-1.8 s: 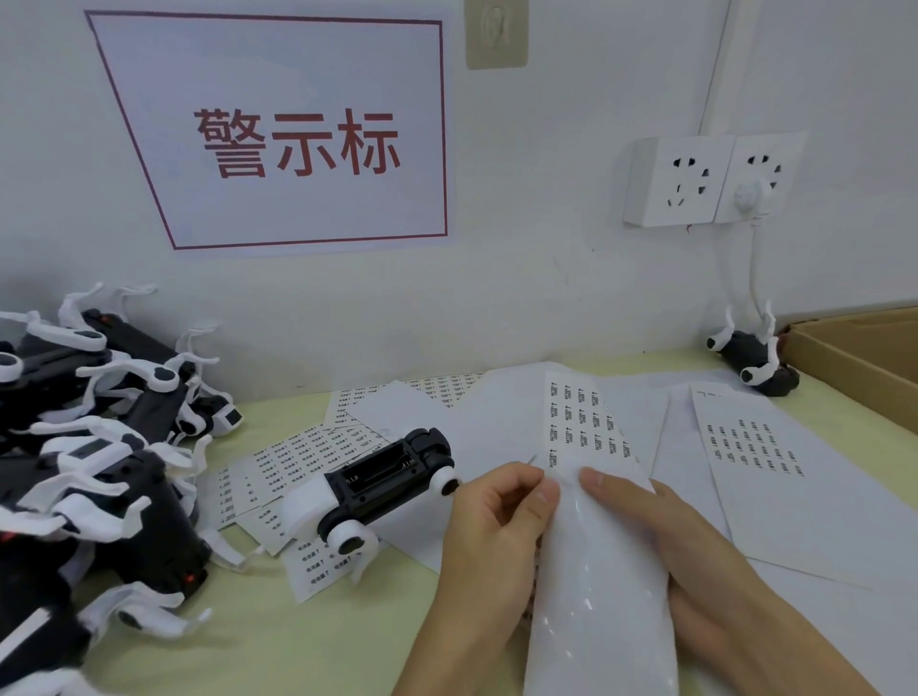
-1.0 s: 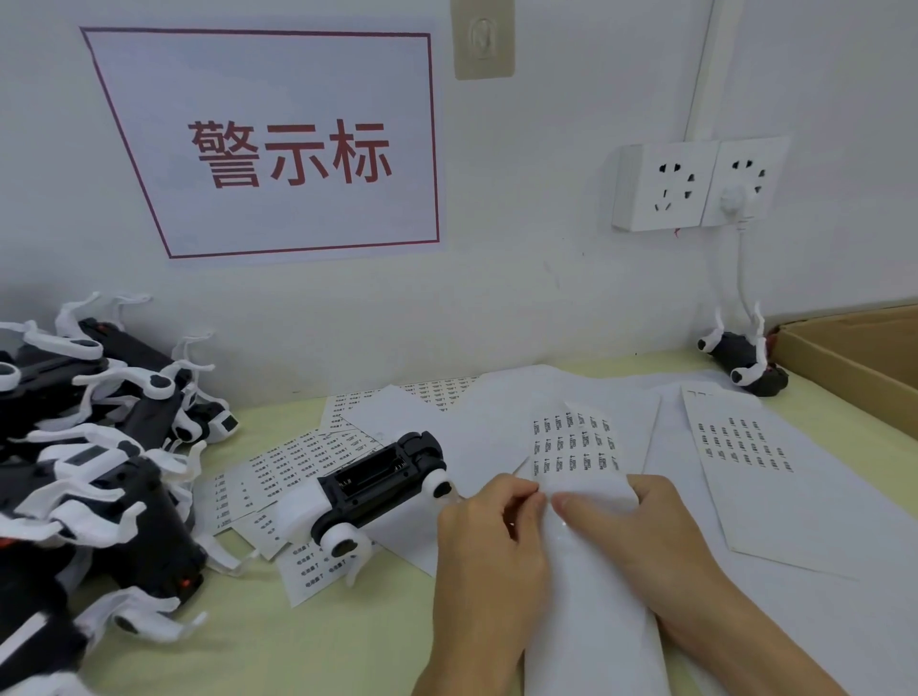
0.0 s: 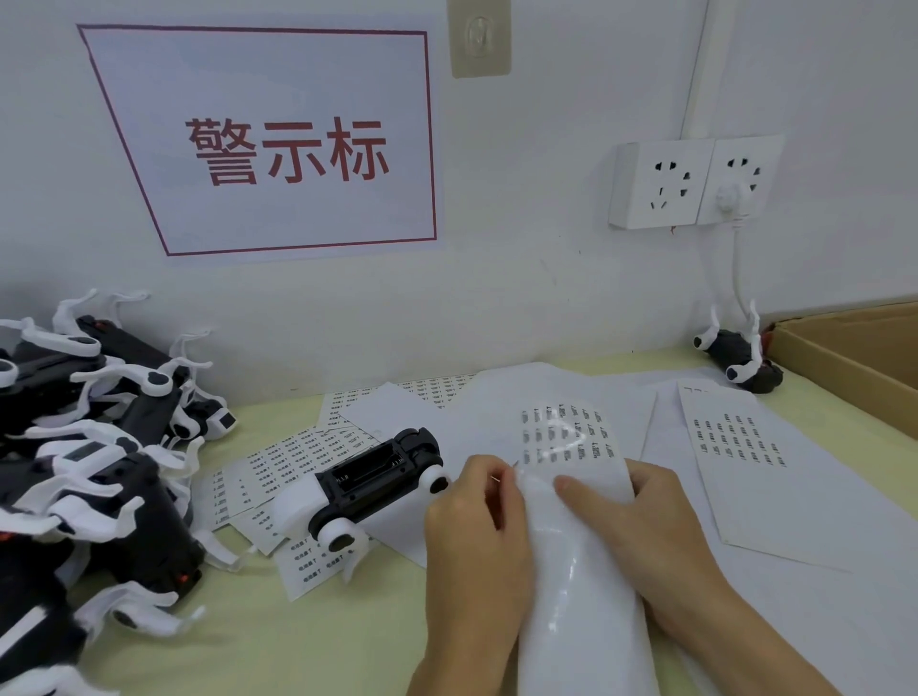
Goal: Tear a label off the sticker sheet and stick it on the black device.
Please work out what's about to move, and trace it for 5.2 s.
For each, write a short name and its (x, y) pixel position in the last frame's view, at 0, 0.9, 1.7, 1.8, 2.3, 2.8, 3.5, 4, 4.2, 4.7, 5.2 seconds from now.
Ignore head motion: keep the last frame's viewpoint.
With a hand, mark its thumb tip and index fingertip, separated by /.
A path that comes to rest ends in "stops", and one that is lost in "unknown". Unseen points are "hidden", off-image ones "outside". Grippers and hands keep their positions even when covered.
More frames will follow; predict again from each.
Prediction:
glossy white sticker sheet: (578, 548) (641, 527) (672, 493) stops
black device with white legs: (367, 482) (367, 482) (367, 482) (367, 482) (367, 482) (367, 482) (367, 482) (367, 482) (367, 482) (373, 470) (403, 432)
small printed label: (512, 468) (518, 461) (536, 484) (537, 483) (537, 482) (536, 484) (533, 484) (539, 478) stops
left hand: (505, 468)/(522, 489) (506, 469)/(525, 465) (531, 483)/(536, 463) (532, 483)/(535, 461) (530, 482)/(545, 489) (533, 488)/(547, 502) (531, 488)/(541, 502) (514, 471)/(537, 488) (527, 447)/(539, 457) (451, 458)/(387, 418) (454, 425)/(397, 375)
right hand: (557, 480)/(558, 480) (626, 465)/(635, 433) (546, 488)/(534, 498) (544, 488)/(536, 501) (541, 484)/(540, 501) (542, 487)/(537, 498) (537, 482)/(538, 472) (543, 483)/(540, 496) stops

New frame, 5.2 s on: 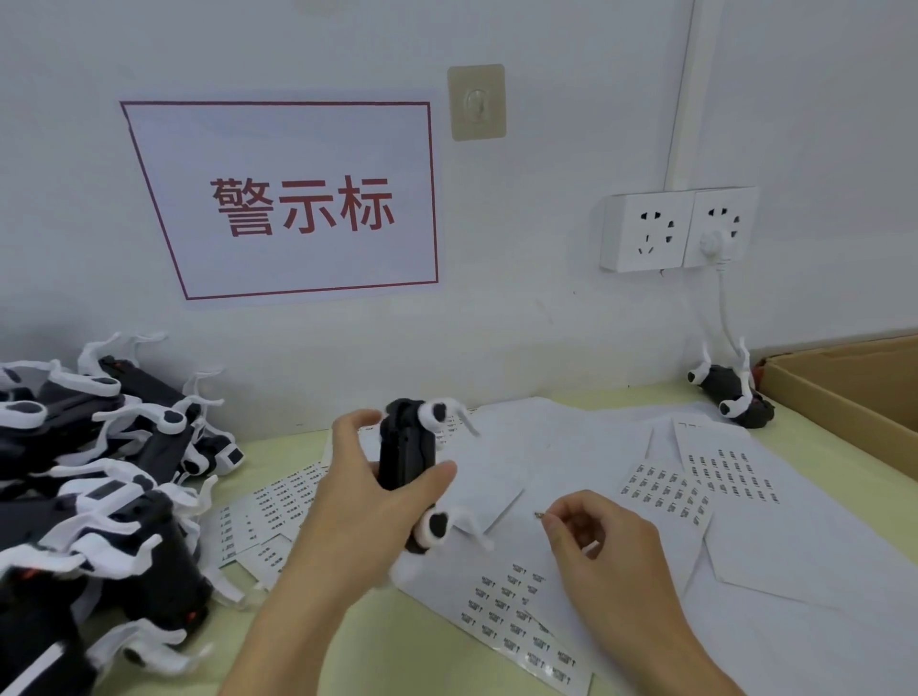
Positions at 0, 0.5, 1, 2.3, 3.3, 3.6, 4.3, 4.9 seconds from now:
black device with white legs: (406, 471) (472, 513) (489, 526) (495, 534) stops
small printed label: (539, 515) (544, 511) (561, 508) (518, 499) (514, 503) (514, 504) (510, 503) hidden
left hand: (454, 463)/(401, 415) (506, 503)/(467, 437) (523, 519)/(490, 440) (505, 515)/(514, 449) (499, 501)/(508, 446) (487, 489)/(508, 449) (490, 493)/(507, 450) (515, 505)/(507, 449)
right hand: (542, 516)/(540, 535) (550, 512)/(545, 529) (566, 512)/(562, 524) (520, 491)/(521, 506) (516, 487)/(517, 505) (516, 488)/(513, 504) (517, 484)/(509, 502) (511, 485)/(503, 499)

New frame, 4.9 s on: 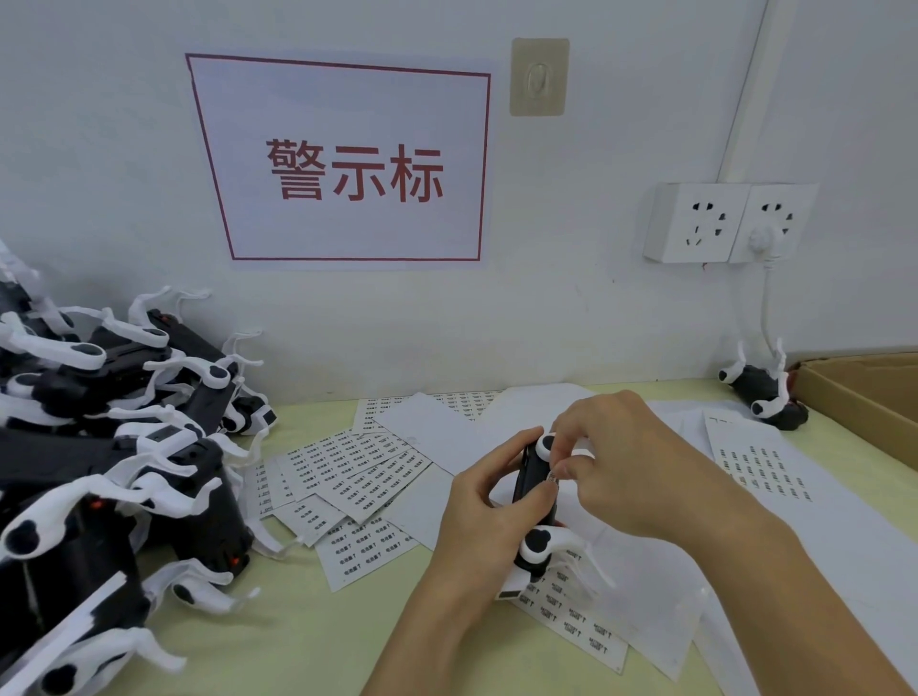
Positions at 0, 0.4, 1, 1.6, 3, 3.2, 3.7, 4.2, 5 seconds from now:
black device with white legs: (534, 508) (533, 506) (530, 505) (529, 505) (532, 508) (531, 507) (524, 504) (518, 497) (515, 447)
left hand: (557, 480)/(551, 426) (556, 483)/(552, 433) (548, 480)/(550, 432) (545, 480)/(547, 430) (552, 477)/(546, 430) (551, 481)/(545, 428) (536, 464)/(538, 426) (527, 469)/(532, 423) (485, 433)/(501, 412)
right hand: (552, 461)/(546, 474) (546, 461)/(538, 473) (551, 460)/(544, 470) (551, 453)/(544, 456) (532, 463)/(545, 418) (534, 466)/(543, 425) (553, 469)/(540, 443) (525, 455)/(515, 445) (540, 427)/(534, 403)

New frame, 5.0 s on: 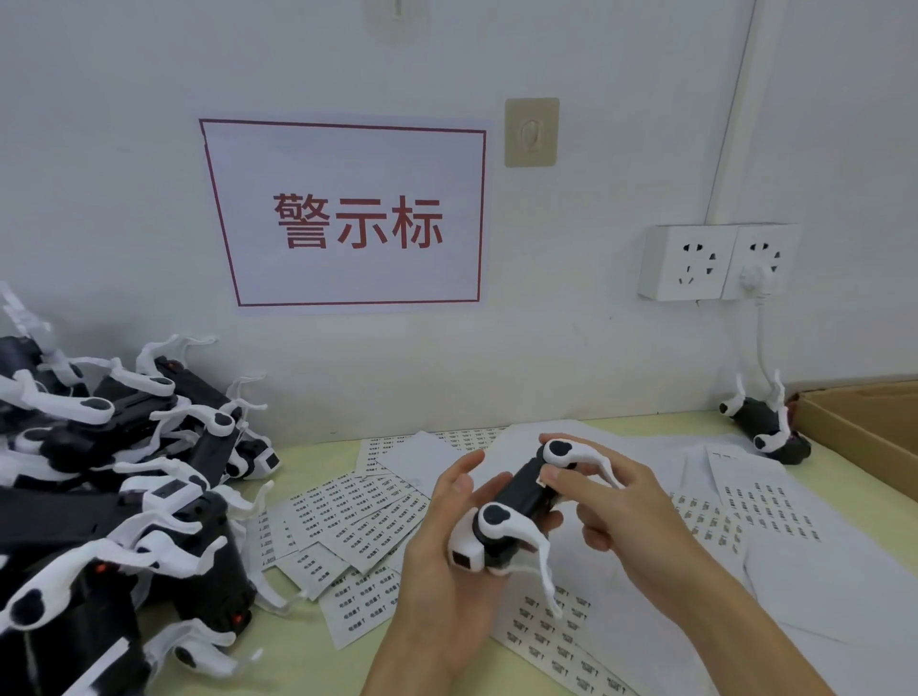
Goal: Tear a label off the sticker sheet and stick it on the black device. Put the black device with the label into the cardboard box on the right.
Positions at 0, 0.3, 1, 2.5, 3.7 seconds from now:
black device with white legs: (519, 502) (504, 478) (618, 533) outside outside
left hand: (489, 483)/(504, 457) (461, 473)/(478, 473) (540, 487)/(546, 496) outside (829, 509)/(879, 516)
right hand: (543, 473)/(537, 447) (530, 473)/(544, 431) (613, 526)/(592, 534) outside outside/(858, 553)

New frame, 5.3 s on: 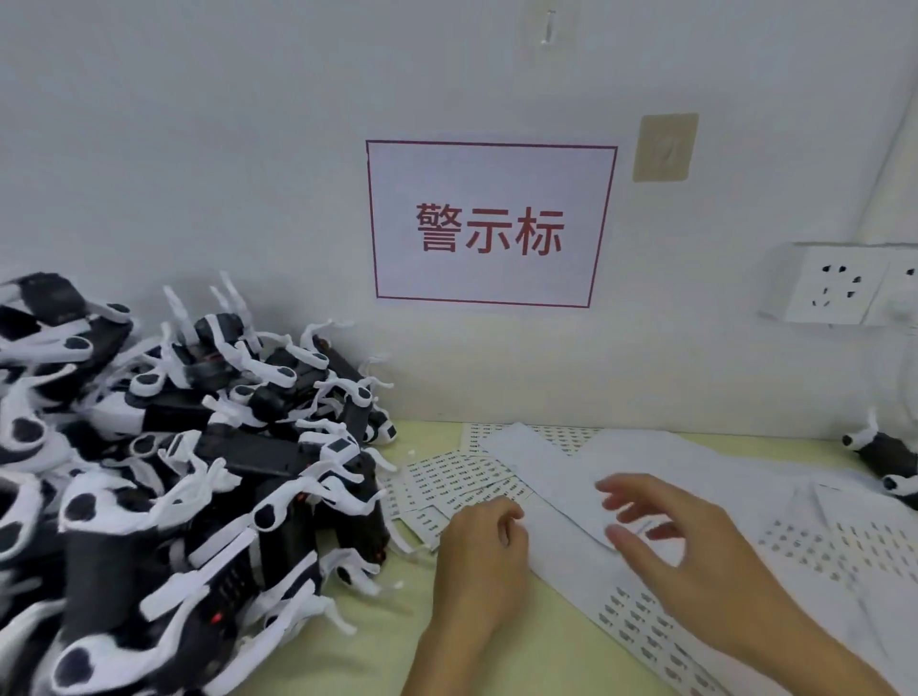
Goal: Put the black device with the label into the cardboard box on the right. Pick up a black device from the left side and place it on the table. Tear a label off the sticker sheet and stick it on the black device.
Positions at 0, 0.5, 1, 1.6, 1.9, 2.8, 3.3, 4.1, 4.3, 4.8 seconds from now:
glossy white sticker sheet: (786, 588) (786, 588) (786, 588) (786, 588) (786, 588) (743, 596) (666, 624) (678, 627) (681, 630) (681, 655)
black device with white legs: (354, 509) (357, 504) (544, 430) (532, 483) (555, 507) (539, 498) stops
right hand: (605, 533)/(591, 494) (343, 504)/(333, 434) (576, 431)/(566, 420) (615, 501)/(597, 483) (724, 594)/(696, 568) (750, 596)/(784, 526) (723, 593)/(738, 533) (722, 587)/(756, 543) (726, 586)/(761, 546) (698, 594)/(732, 548)

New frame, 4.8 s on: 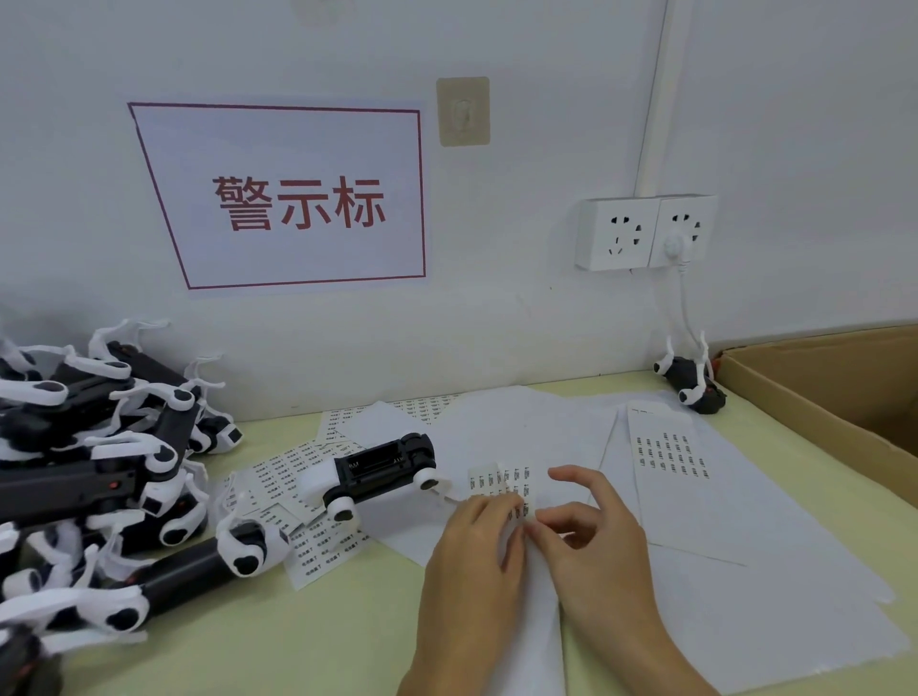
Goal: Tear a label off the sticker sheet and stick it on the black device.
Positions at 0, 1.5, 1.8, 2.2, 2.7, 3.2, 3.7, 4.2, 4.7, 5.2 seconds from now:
glossy white sticker sheet: (528, 581) (514, 604) (520, 606) (518, 590) (522, 587) (525, 595) (525, 592) (516, 589) (506, 597) (506, 597)
left hand: (523, 512)/(529, 496) (515, 520)/(520, 530) (514, 526)/(517, 542) (514, 512)/(520, 518) (527, 514)/(528, 508) (514, 513)/(533, 521) (513, 517)/(519, 527) (503, 510)/(516, 519) (489, 501)/(498, 506) (492, 500)/(509, 494)
right hand: (524, 523)/(543, 476) (525, 525)/(532, 477) (525, 529)/(531, 486) (525, 522)/(544, 472) (538, 517)/(561, 474) (524, 518)/(554, 474) (521, 521)/(548, 475) (528, 517)/(551, 483) (516, 522)/(497, 498) (516, 516)/(512, 496)

